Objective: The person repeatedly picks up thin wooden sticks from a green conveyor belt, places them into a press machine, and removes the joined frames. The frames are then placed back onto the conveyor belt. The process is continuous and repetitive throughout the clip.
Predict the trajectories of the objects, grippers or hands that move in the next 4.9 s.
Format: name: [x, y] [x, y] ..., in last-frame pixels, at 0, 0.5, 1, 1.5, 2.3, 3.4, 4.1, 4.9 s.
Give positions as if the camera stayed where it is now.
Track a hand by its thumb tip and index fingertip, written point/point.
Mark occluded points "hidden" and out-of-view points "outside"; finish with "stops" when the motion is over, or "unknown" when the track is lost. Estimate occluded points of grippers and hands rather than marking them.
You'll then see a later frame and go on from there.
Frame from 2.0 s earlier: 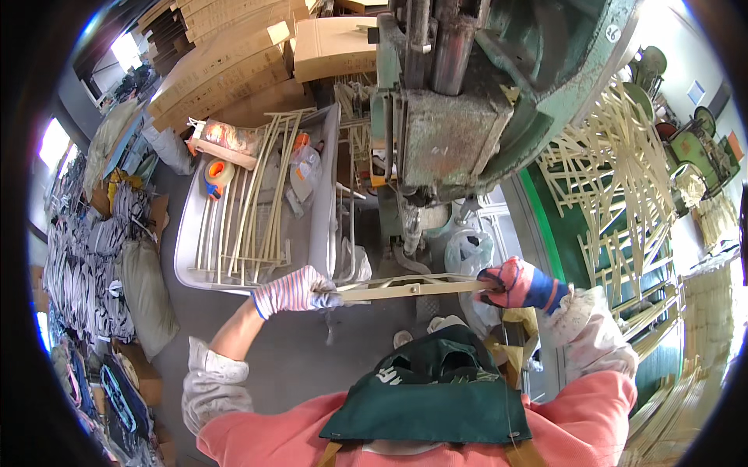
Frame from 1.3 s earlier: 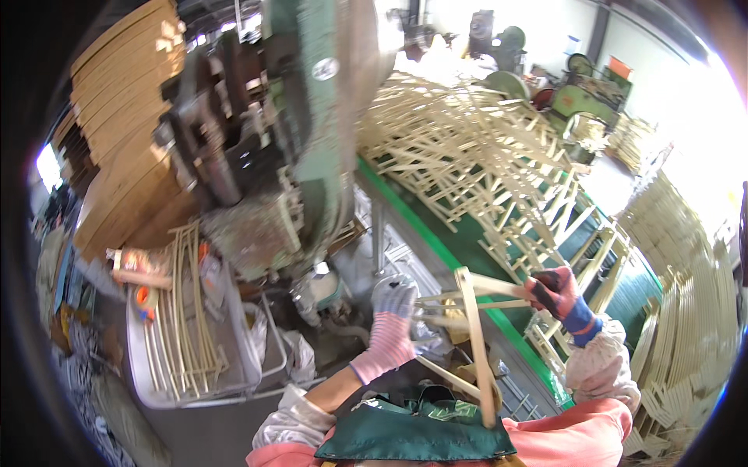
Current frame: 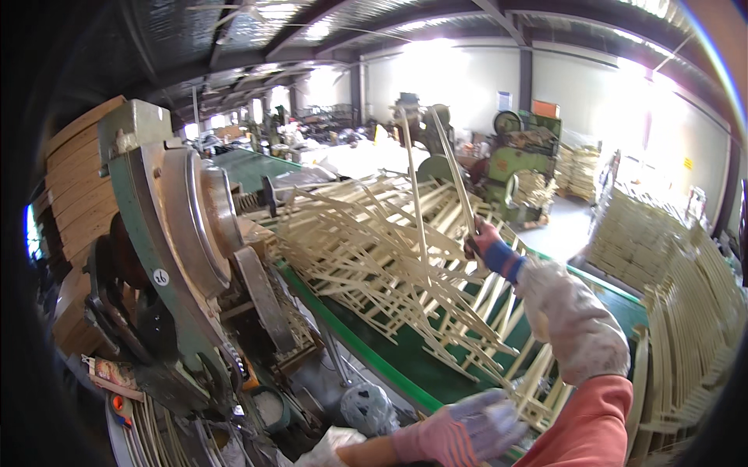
cream slatted folding frame: [438, 193] [327, 188] hidden hidden hidden hidden hidden hidden
cream slatted folding frame: hidden hidden [546, 357] [564, 365] [652, 343] outside outside [347, 450]
left hand: [489, 449]/[514, 429] [397, 462]/[390, 461] [429, 449]/[428, 444] [504, 427]/[507, 426] [546, 424]/[527, 389] outside/[336, 465] outside outside
right hand: [465, 238]/[464, 227] [381, 190]/[382, 188] [482, 348]/[483, 338] [524, 455]/[527, 447] unknown

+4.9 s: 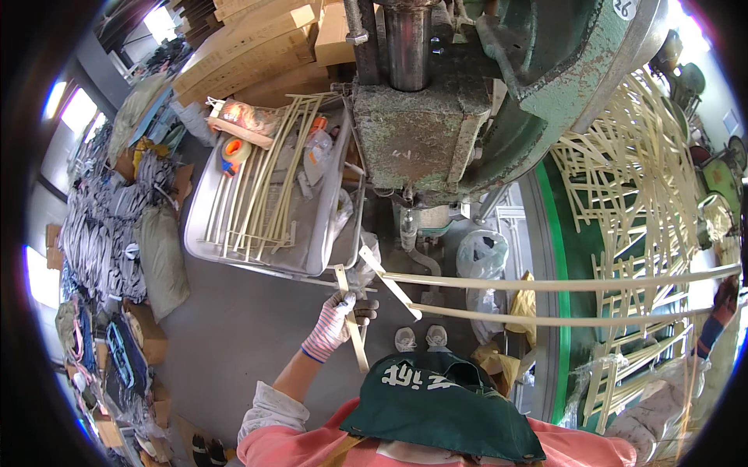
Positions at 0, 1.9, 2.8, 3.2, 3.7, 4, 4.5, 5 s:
cream slatted folding frame: [491, 304] [412, 270] [406, 261] [401, 254] [400, 253] [397, 250] [365, 332] [354, 362]
left hand: [352, 296]/[362, 294] [398, 261]/[402, 245] [397, 251]/[404, 220] [384, 266]/[389, 264] [369, 258]/[373, 263] [366, 255]/[369, 262] [327, 293]/[307, 282] [182, 329]/[185, 333]
right hand: [738, 288]/[738, 278] [422, 217]/[413, 214] [420, 222]/[424, 203] [436, 263]/[429, 262] [451, 254]/[448, 264] [450, 250]/[449, 264] [468, 272]/[458, 273] [505, 314]/[490, 311]

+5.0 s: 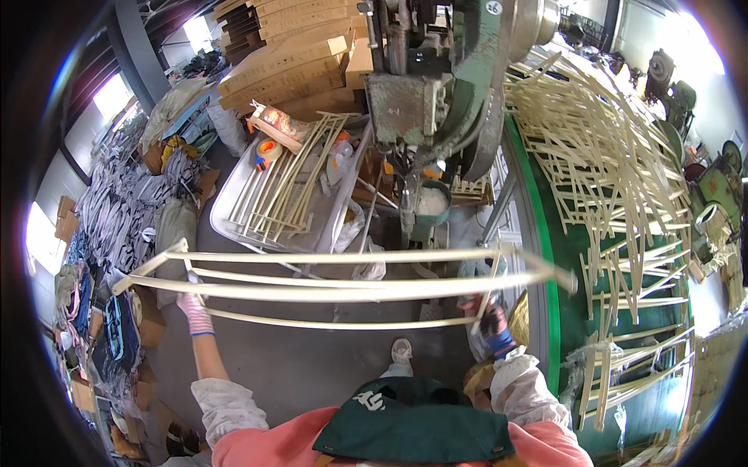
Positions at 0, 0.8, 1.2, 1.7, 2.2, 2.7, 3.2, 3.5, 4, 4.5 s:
cream slatted folding frame: [345, 286] [410, 287] [409, 236] [414, 239] [411, 242] [414, 247] [402, 240] [402, 233] [411, 239] [407, 225]
left hand: [194, 275]/[195, 280] [404, 292]/[405, 289] [414, 204]/[411, 208] [413, 211]/[413, 213] [404, 224]/[407, 222] [397, 211]/[393, 198] [400, 206]/[401, 193] [399, 202]/[405, 191] [405, 211]/[411, 204] [383, 238]/[384, 237]
right hand: [492, 298]/[479, 297] [458, 285]/[456, 289] [435, 239]/[434, 240] [441, 218]/[442, 222] [436, 219]/[435, 222] [421, 204]/[416, 200] [418, 212]/[415, 216] [416, 206]/[415, 211] [422, 217]/[421, 220] [438, 242]/[439, 237]

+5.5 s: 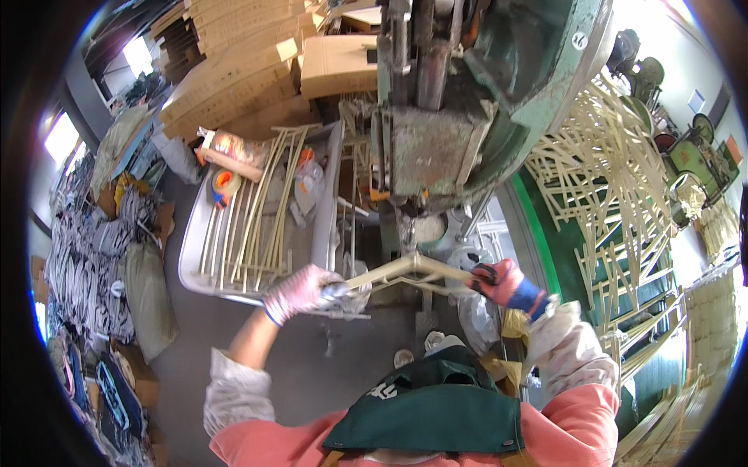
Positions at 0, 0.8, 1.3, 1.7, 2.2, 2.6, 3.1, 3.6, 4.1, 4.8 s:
cream slatted folding frame: [411, 271] [526, 345] [577, 365] [601, 372] [673, 190] [638, 69] [559, 52] hidden hidden hidden
cream slatted folding frame: hidden hidden hidden hidden hidden hidden hidden [675, 326] [683, 347] hidden
left hand: [358, 293]/[352, 297] [450, 380]/[445, 367] [551, 368]/[548, 334] [617, 378]/[619, 371] [668, 350]/[683, 347] [594, 239]/[600, 227] [556, 251]/[556, 244] [566, 333]/[566, 328] [586, 368]/[605, 349] [640, 435]/[664, 396]
right hand: [470, 284]/[472, 276] [576, 363]/[583, 346] [622, 339]/[613, 353] [643, 420]/[661, 392] [658, 281]/[669, 265] [612, 91]/[614, 90] [576, 65]/[577, 66] [613, 317]/[632, 306] [653, 371]/[659, 368] unknown

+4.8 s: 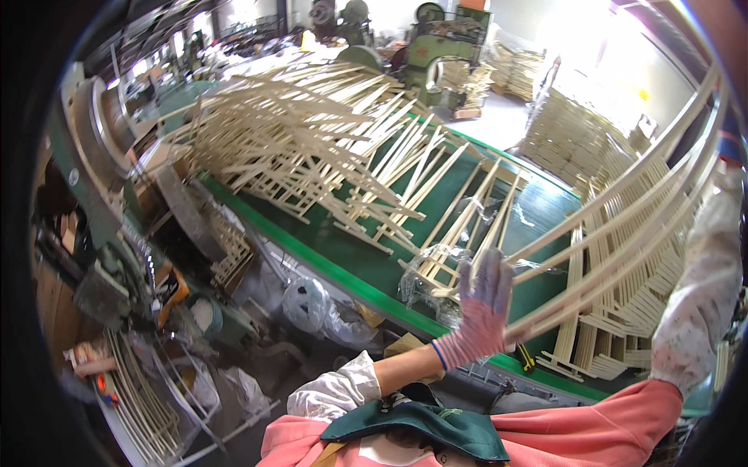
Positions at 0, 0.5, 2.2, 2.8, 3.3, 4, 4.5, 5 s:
cream slatted folding frame: [619, 233] [352, 250] [236, 382] [230, 436] [248, 415] [199, 358] [202, 350] [202, 357]
left hand: [528, 324]/[506, 272] [354, 328]/[277, 319] [225, 370]/[249, 372] [136, 441]/[150, 429] [174, 459]/[178, 454] [181, 347]/[176, 359] [178, 331]/[176, 340] [187, 342]/[185, 345]
right hand: [698, 86]/[697, 80] [274, 114]/[265, 89] [267, 411]/[258, 413] [311, 382]/[316, 383] [398, 225]/[393, 225] [218, 335]/[211, 331] [209, 330]/[205, 329] [226, 326]/[226, 321]

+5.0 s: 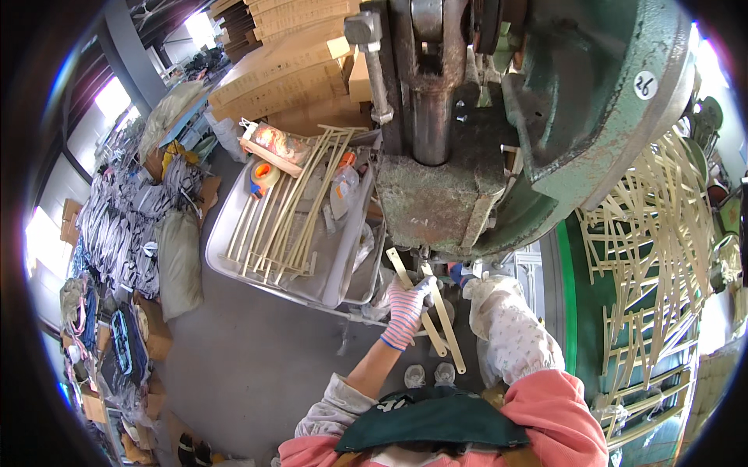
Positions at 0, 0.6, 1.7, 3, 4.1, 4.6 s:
cream slatted folding frame: [430, 309] [417, 319] [403, 307] [424, 295] [328, 351] [383, 377]
left hand: [427, 278]/[420, 276] [410, 305]/[413, 284] [409, 295]/[418, 268] [385, 297]/[384, 305] [184, 322]/[182, 317] [230, 389]/[240, 384]
right hand: [448, 270]/[451, 265] [459, 266]/[459, 265] [412, 304]/[447, 262] [466, 301]/[466, 311] [504, 333]/[499, 327] [476, 367]/[474, 369]

